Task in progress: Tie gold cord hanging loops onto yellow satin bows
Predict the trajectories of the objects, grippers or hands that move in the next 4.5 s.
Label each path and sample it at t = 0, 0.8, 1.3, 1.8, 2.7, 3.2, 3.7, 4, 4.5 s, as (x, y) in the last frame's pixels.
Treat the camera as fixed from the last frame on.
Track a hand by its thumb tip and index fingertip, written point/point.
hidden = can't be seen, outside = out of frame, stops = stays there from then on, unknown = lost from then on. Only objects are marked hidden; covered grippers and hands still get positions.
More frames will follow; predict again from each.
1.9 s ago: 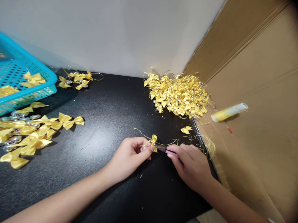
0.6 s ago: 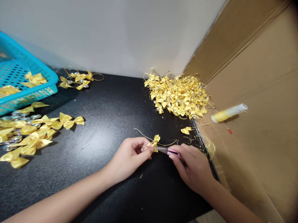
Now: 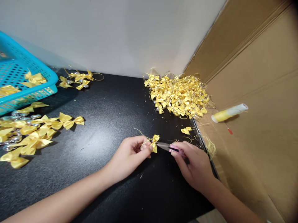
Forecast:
yellow satin bow with silver bell and gold loop: (155, 142) (154, 143) (154, 143) (149, 132) (167, 101) (151, 66) (185, 63) (206, 79) (143, 57)
pink-handled thread snips: (170, 148) (166, 148) (175, 147) (226, 141) (220, 143) (222, 144) (233, 147) stops
left hand: (154, 146)/(150, 156) (154, 147)/(149, 156) (154, 147)/(151, 155) (147, 138)/(142, 151) (175, 100)/(168, 105) (151, 64)/(148, 63) (189, 63)/(179, 81) (203, 79)/(182, 108) (97, 60)/(92, 32)
right hand: (174, 151)/(171, 149) (169, 151)/(166, 150) (179, 149)/(174, 146) (225, 142)/(224, 141) (221, 144)/(217, 141) (219, 145)/(217, 143) (227, 144)/(225, 137) (211, 103)/(202, 98) (157, 60)/(146, 59)

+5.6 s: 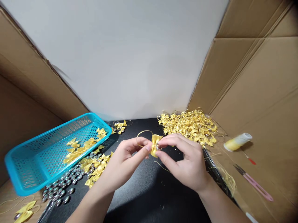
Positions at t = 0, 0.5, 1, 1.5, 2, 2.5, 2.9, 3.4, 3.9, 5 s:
yellow satin bow with silver bell and gold loop: (156, 146) (156, 144) (157, 146) (157, 147) (156, 145) (160, 146) (164, 150) (193, 168) (208, 170) (220, 174)
pink-handled thread snips: (253, 182) (253, 182) (253, 182) (253, 182) (253, 182) (253, 182) (253, 182) (249, 177) (247, 180) (232, 185)
left hand: (153, 145)/(152, 154) (155, 150)/(153, 147) (157, 146)/(156, 149) (158, 146)/(156, 142) (160, 149)/(162, 138) (158, 151)/(160, 140) (161, 156)/(162, 144) (194, 174)/(191, 165) (205, 173)/(205, 168) (219, 177)/(220, 173)
right hand: (158, 152)/(160, 148) (159, 150)/(160, 145) (164, 149)/(163, 146) (160, 147)/(160, 150) (160, 144)/(162, 144) (165, 147)/(169, 141) (191, 141)/(196, 136) (244, 176)/(246, 174) (243, 181)/(239, 177) (235, 189)/(230, 182)

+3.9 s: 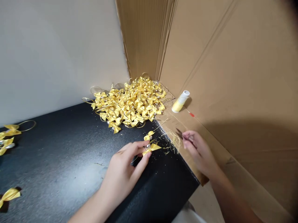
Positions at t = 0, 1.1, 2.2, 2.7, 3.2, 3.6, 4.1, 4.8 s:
yellow satin bow with silver bell and gold loop: (151, 149) (164, 145) (169, 150) (152, 149) (130, 154) (118, 160) (116, 165) (111, 167)
pink-handled thread snips: (186, 138) (175, 150) (191, 134) (193, 136) stops
left hand: (148, 154)/(149, 148) (163, 150)/(164, 144) (159, 161)/(170, 159) (148, 153)/(155, 153) (128, 156)/(128, 146) (126, 166)/(127, 158) (120, 177)/(121, 177) (109, 170)/(109, 172)
right hand: (184, 140)/(181, 138) (178, 151)/(174, 148) (189, 136)/(189, 134) (161, 147)/(157, 141) (118, 142)/(128, 150) (117, 142)/(119, 144) (122, 144)/(123, 148) (108, 173)/(117, 162)

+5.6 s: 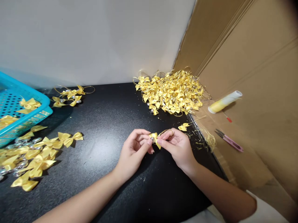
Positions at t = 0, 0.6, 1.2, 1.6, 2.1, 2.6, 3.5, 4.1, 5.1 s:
left hand: (152, 140)/(150, 137) (153, 142)/(152, 141) (153, 142)/(153, 151) (154, 143)/(155, 149) (153, 143)/(153, 158) (154, 146)/(155, 143) (155, 147)/(154, 142) (151, 143)/(153, 156) (152, 139)/(151, 134)
right hand: (157, 141)/(164, 141) (158, 143)/(162, 150) (159, 142)/(163, 149) (159, 141)/(166, 147) (159, 142)/(166, 146) (159, 141)/(166, 146) (159, 141)/(166, 147) (158, 141)/(166, 147) (158, 137)/(160, 130)

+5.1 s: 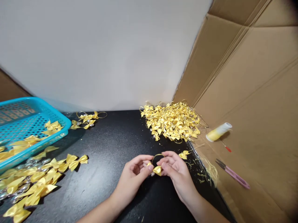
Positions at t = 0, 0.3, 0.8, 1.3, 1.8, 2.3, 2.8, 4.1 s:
yellow satin bow with silver bell and gold loop: (155, 168) (158, 170) (160, 165) (148, 110) (148, 113) hidden hidden hidden
length of gold cord: (138, 160) (138, 160) (138, 160) (138, 160) (138, 160) (138, 160) (132, 165) (136, 201)
left hand: (155, 166)/(153, 160) (157, 172)/(156, 165) (161, 162)/(154, 167) (148, 106)/(147, 104) (146, 113)/(144, 110) (129, 161)/(131, 156) (121, 166)/(123, 164) (141, 187)/(141, 192)
right hand: (161, 164)/(162, 157) (160, 162)/(160, 162) (165, 159)/(164, 156) (166, 158)/(165, 158) (168, 158)/(166, 160) (150, 176)/(151, 170) (137, 159)/(138, 164) (142, 174)/(138, 171)

